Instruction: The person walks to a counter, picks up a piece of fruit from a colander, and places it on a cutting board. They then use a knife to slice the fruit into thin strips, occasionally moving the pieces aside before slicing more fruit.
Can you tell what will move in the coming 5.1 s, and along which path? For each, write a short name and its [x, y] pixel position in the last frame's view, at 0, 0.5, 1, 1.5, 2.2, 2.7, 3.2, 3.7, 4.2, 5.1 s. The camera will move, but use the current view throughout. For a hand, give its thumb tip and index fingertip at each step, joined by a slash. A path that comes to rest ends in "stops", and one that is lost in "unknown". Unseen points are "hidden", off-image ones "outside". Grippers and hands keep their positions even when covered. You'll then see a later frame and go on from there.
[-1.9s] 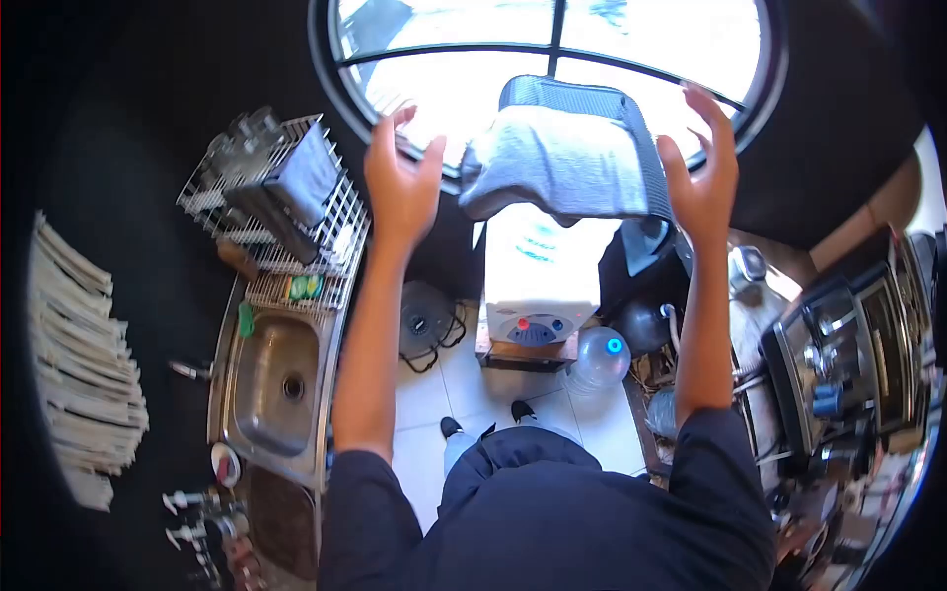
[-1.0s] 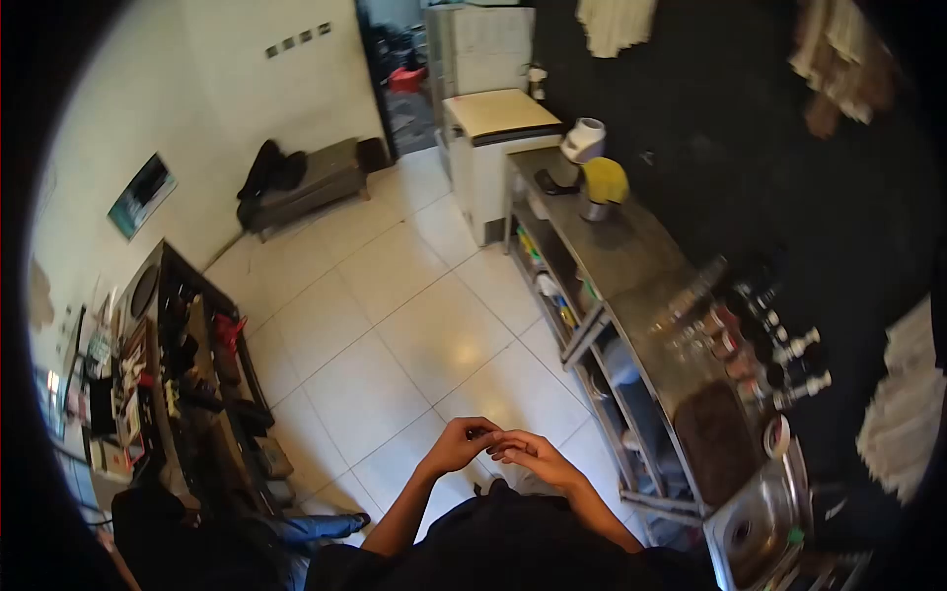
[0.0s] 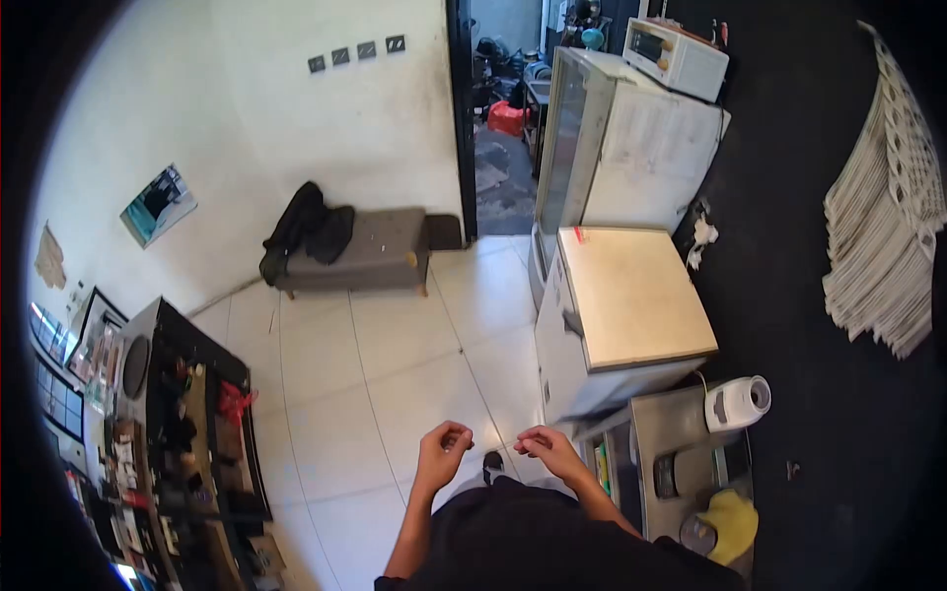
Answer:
left hand: [469, 433]/[469, 435] [516, 201]/[514, 205] [487, 150]/[488, 154] [500, 91]/[501, 94] [455, 87]/[455, 89] [404, 88]/[402, 90] [346, 93]/[345, 95] [292, 112]/[292, 114] [245, 120]/[245, 121] [192, 172]/[192, 175]
right hand: [523, 440]/[516, 436] [547, 221]/[549, 220] [519, 129]/[519, 130] [519, 89]/[518, 90] [463, 82]/[460, 86] [416, 89]/[414, 92] [352, 91]/[351, 94] [297, 105]/[295, 107] [266, 114]/[265, 116] [195, 163]/[195, 165]

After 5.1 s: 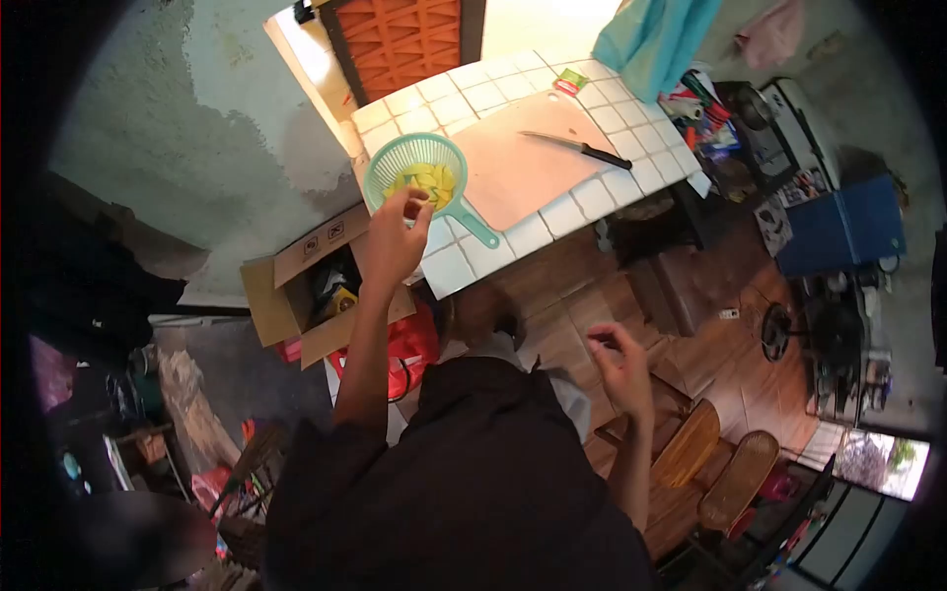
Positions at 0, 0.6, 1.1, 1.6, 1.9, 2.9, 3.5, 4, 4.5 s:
black-handled kitchen knife: [580, 148] [571, 148] [573, 145] [573, 141] [571, 148] [577, 167] [567, 172] stops
left hand: [430, 207]/[423, 199] [424, 187]/[421, 180] [525, 161]/[518, 162] [547, 160]/[543, 151] [558, 161]/[552, 143] [553, 160]/[540, 142] stops
right hand: [591, 343]/[592, 334] [607, 154]/[604, 137] [604, 153]/[599, 147] [602, 156]/[596, 158] [600, 160]/[594, 163] [600, 181]/[596, 192] [590, 184]/[589, 195] stops

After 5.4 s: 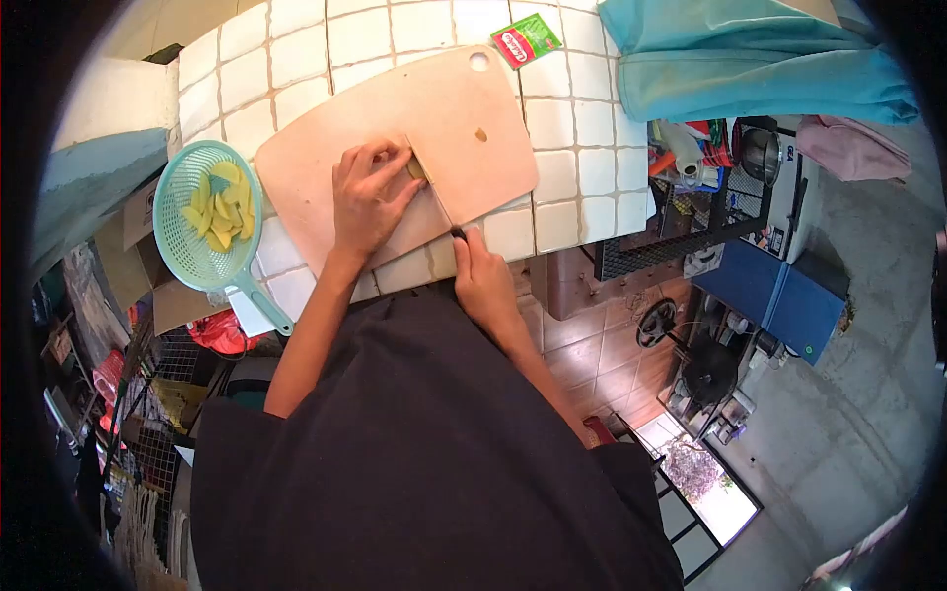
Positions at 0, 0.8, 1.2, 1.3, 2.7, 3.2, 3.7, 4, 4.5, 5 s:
black-handled kitchen knife: [440, 204] [468, 181] [544, 175] [482, 183] [432, 196] [429, 194] [424, 187] [442, 211] [469, 201] [473, 219]
yellow fruit wedge: [416, 170] [415, 166] [414, 167] [416, 165] [406, 156] [407, 156] [403, 151] [403, 152] [403, 161] [403, 161]
left hand: [416, 186]/[410, 152] [414, 180]/[406, 145] [416, 179]/[409, 152] [415, 181]/[409, 151] [408, 176]/[401, 150] [407, 175]/[403, 155] [407, 175]/[405, 155] [406, 175]/[402, 155] [397, 192]/[387, 180] [414, 158]/[401, 172]
right hand: [458, 241]/[463, 247] [478, 224]/[476, 230] [529, 215]/[515, 226] [495, 226]/[484, 234] [449, 238]/[449, 240] [447, 238]/[449, 237] [437, 227]/[444, 232] [462, 253]/[465, 264] [490, 252]/[482, 268] [489, 261]/[503, 250]

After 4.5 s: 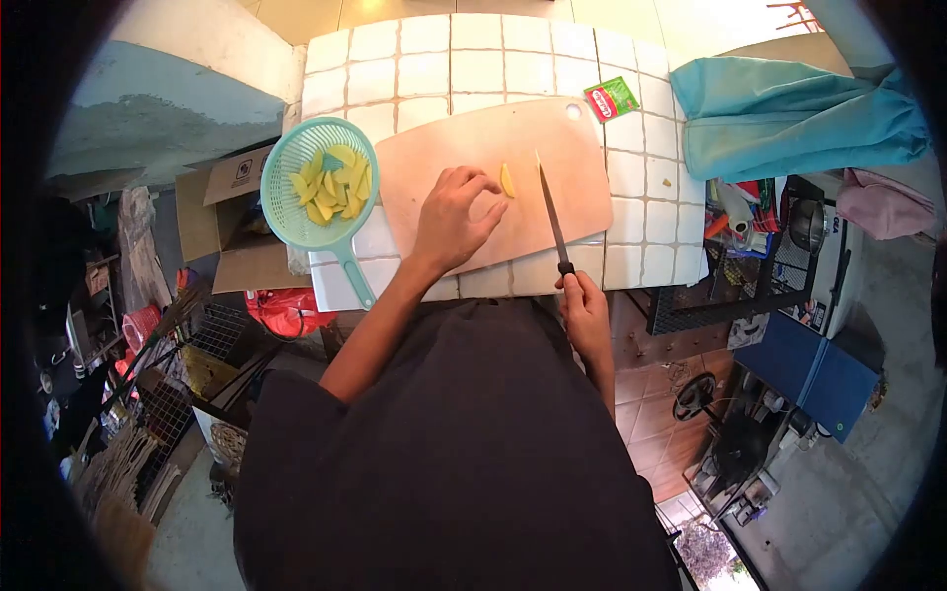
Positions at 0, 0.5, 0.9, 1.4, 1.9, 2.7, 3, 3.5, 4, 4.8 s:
black-handled kitchen knife: [555, 229] [559, 243] [593, 266] [609, 247] [570, 222] [559, 234] [570, 237] [559, 244] [539, 222] [521, 225]
handful of yellow fruit slices: hidden hidden hidden hidden [354, 162] [387, 152] [468, 161] [445, 158] stops
left hand: [500, 205]/[493, 193] [516, 181]/[501, 193] [542, 163]/[531, 174] [359, 153]/[355, 159] [360, 187]/[338, 154] [388, 171]/[376, 158] [469, 174]/[460, 168] [515, 192]/[509, 162] [505, 205]/[504, 173] [504, 200]/[503, 172]
right hand: [568, 276]/[557, 292] [567, 282]/[579, 276] [595, 306]/[607, 299] [606, 296]/[611, 292] [577, 276]/[583, 268] [569, 285]/[575, 277] [572, 286]/[576, 280] [569, 285]/[553, 289] [547, 270]/[537, 272] [534, 263]/[527, 269]

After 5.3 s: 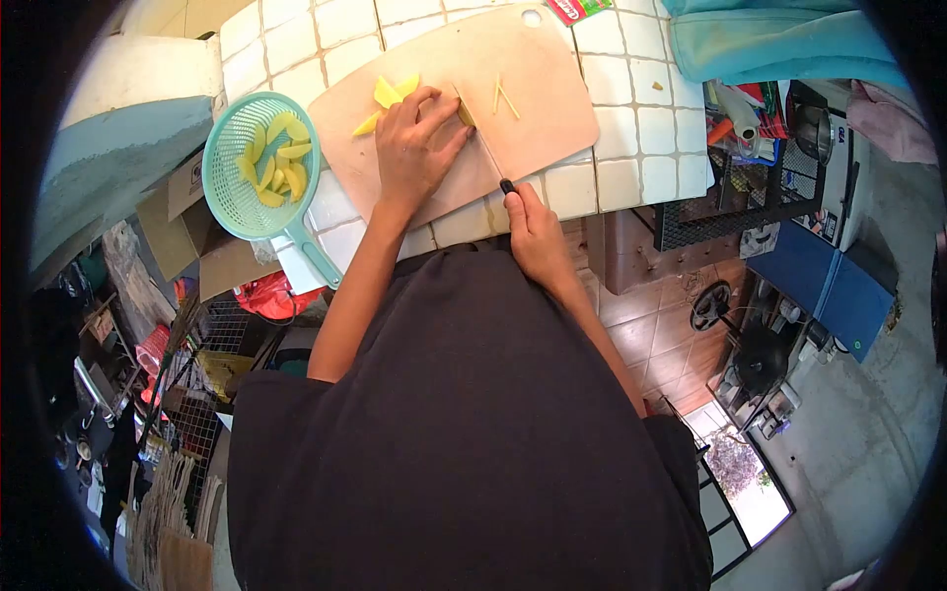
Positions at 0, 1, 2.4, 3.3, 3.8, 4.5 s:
black-handled kitchen knife: [490, 154] [502, 153] [491, 154] [489, 148] [501, 154] [509, 157]
left hand: [466, 133]/[455, 105] [466, 133]/[456, 108] [462, 130]/[455, 108] [464, 131]/[457, 112] [466, 124]/[454, 99] [464, 113]/[482, 92]
right hand: [512, 194]/[510, 199] [524, 191]/[524, 206] [511, 192]/[510, 201] [510, 183]/[511, 195] [520, 192]/[522, 204] [520, 194]/[534, 189]

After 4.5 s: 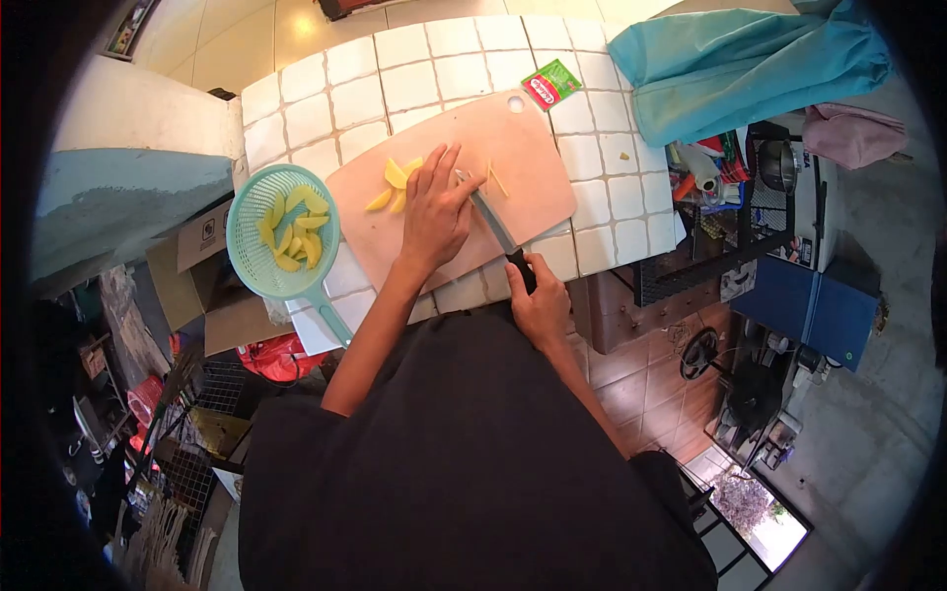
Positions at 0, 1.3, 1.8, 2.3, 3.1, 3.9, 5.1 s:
black-handled kitchen knife: [500, 232] [483, 228] [489, 232] [489, 230] [488, 232] [486, 232] [533, 226]
left hand: [462, 194]/[477, 175] [460, 201]/[456, 189] [460, 200]/[456, 192] [459, 200]/[457, 192] [458, 200]/[455, 192] [458, 202]/[456, 194] [459, 204]/[466, 183]
right hand: [511, 264]/[523, 259] [502, 257]/[501, 260] [505, 258]/[511, 268] [509, 261]/[510, 276] [508, 262]/[512, 270] [501, 260]/[507, 269] [555, 257]/[566, 249]

